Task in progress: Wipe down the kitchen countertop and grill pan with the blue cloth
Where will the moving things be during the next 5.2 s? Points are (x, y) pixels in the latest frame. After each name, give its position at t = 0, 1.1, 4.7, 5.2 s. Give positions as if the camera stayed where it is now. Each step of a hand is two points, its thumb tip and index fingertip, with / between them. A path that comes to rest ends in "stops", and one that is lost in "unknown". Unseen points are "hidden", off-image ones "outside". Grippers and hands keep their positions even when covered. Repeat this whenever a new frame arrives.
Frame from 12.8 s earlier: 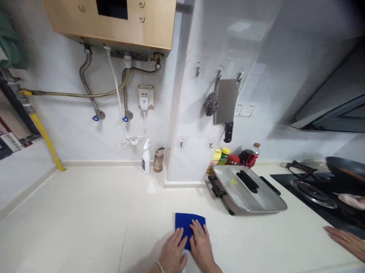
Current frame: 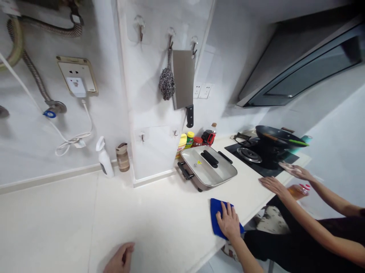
blue cloth: (226, 219) (192, 228) (141, 211) (138, 217)
right hand: (219, 213)/(222, 204) (192, 230)/(180, 217) (128, 208)/(133, 196) (168, 222)/(166, 208)

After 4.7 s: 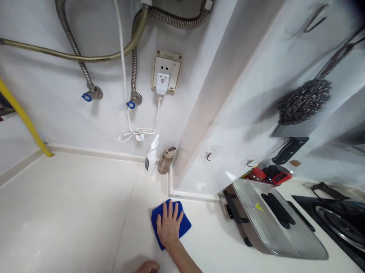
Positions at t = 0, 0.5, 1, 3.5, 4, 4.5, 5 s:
blue cloth: (171, 224) (168, 231) (173, 226) (143, 206) (155, 190) (155, 183) (157, 201)
right hand: (160, 215)/(166, 203) (201, 261)/(201, 239) outside unknown

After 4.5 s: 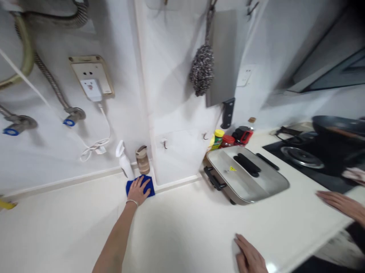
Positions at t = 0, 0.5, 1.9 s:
blue cloth: (140, 188) (146, 206) outside
left hand: (148, 189)/(148, 180) (154, 208)/(151, 196) outside
right hand: (240, 255)/(236, 241) (243, 254)/(237, 240) (247, 265)/(240, 249)

